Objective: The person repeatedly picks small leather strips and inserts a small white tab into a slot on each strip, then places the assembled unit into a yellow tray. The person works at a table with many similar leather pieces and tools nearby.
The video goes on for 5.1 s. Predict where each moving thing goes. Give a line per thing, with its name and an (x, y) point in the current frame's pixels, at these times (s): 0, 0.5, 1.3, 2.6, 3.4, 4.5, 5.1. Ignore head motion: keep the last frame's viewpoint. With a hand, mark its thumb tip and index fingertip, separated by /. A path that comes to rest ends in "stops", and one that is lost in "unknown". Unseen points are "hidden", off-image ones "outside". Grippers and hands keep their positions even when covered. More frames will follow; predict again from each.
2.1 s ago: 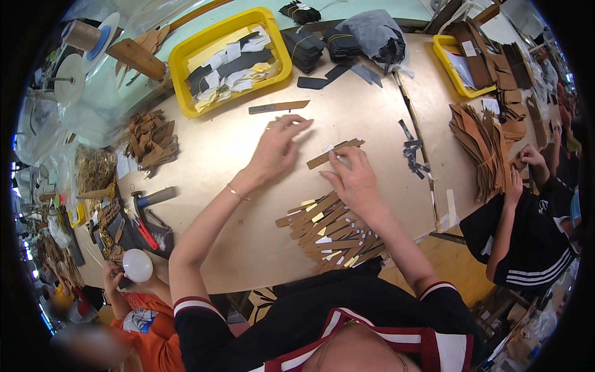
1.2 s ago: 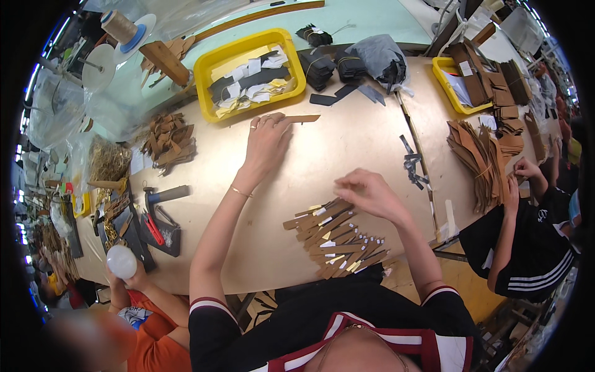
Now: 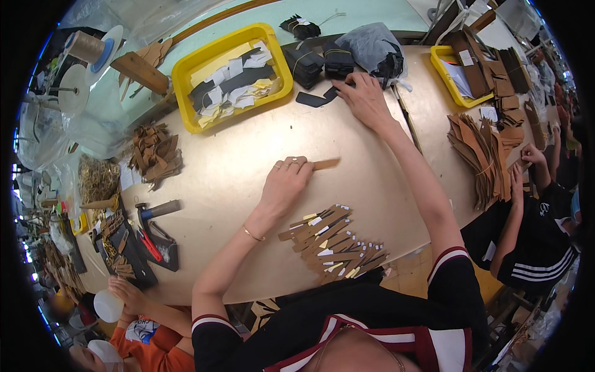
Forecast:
brown leather strip: (314, 166) (305, 169) (318, 183) (339, 176) stops
black angled piece: (335, 91) (350, 155) (344, 173) stops
left hand: (306, 174)/(309, 164) (296, 179)/(300, 172) (315, 181)/(313, 179) (324, 179)/(319, 184) (323, 182)/(326, 173) (328, 181)/(325, 178) (328, 181)/(324, 179)
right hand: (340, 94)/(338, 84) (353, 161)/(355, 147) (360, 180)/(363, 158) (349, 174)/(350, 172) stops

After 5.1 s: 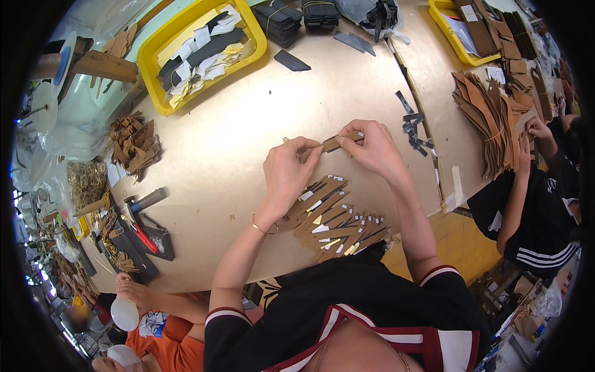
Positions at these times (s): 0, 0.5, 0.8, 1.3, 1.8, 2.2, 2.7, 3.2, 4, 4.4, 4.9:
left hand: (319, 149)/(314, 147) (321, 152)/(317, 150) (321, 150)/(316, 147) (323, 155)/(322, 147) (324, 160)/(320, 157) (324, 158)/(320, 158) (324, 159)/(319, 160) (324, 160)/(320, 161) (322, 156)/(316, 156) (311, 149)/(307, 147) (327, 158)/(325, 144)
right hand: (341, 138)/(345, 137) (341, 140)/(343, 137) (342, 139)/(345, 137) (340, 151)/(342, 147) (347, 148)/(348, 144) (344, 145)/(346, 140) (342, 144)/(345, 140) (354, 136)/(352, 116) (359, 147)/(348, 133) (332, 168)/(326, 145) (334, 150)/(335, 145)

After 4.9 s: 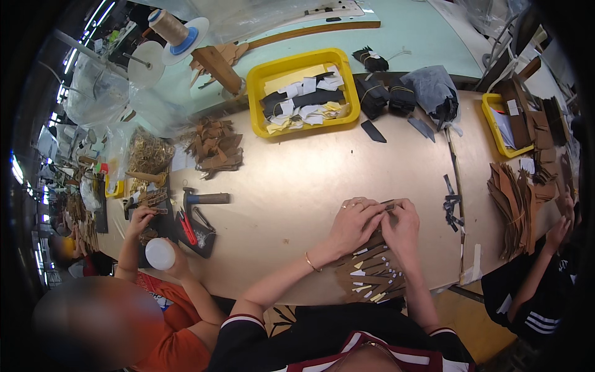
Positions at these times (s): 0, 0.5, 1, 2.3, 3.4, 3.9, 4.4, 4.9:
brown leather strip: (386, 206) (388, 206) (387, 207) (385, 208) (381, 201) (359, 237) hidden hidden
small pale yellow tab: hidden hidden (318, 110) (374, 205) (374, 197) (348, 238) hidden hidden
bundle of tabbed leather strips: hidden hidden hidden hidden (356, 242) (356, 240) (360, 235) (333, 210)
left hand: (380, 216)/(381, 205) (338, 130)/(344, 121) (318, 108)/(317, 107) (363, 218)/(370, 209) (319, 224)/(319, 217) (347, 243)/(346, 227) (356, 244)/(351, 229) (336, 222)/(327, 218)
right hand: (386, 212)/(387, 208) (386, 208)/(387, 209) (386, 209)/(391, 208) (388, 212)/(388, 206) (389, 210)/(392, 200) (370, 243)/(373, 225) (368, 243)/(371, 228) (369, 246)/(370, 223)

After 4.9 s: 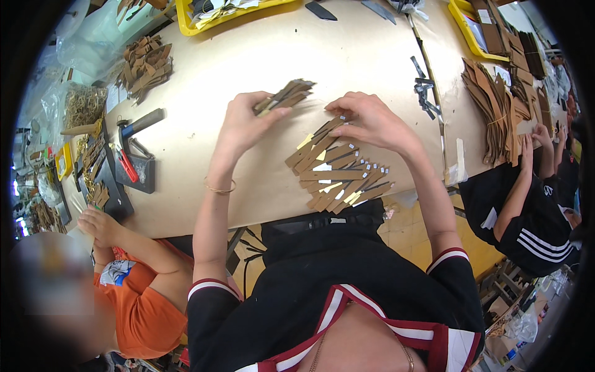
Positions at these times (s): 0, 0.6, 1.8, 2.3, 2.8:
bundle of tabbed leather strips: (281, 99) (248, 101) (316, 127) (322, 127) (321, 125)
left hand: (286, 112)/(276, 111) (258, 112)/(252, 112) (320, 123)/(311, 119) (313, 137)/(314, 120) (312, 137)/(313, 114)
right hand: (331, 136)/(329, 110) (330, 136)/(339, 124) (324, 136)/(324, 122) (343, 178)/(349, 163) (341, 164)/(342, 155)

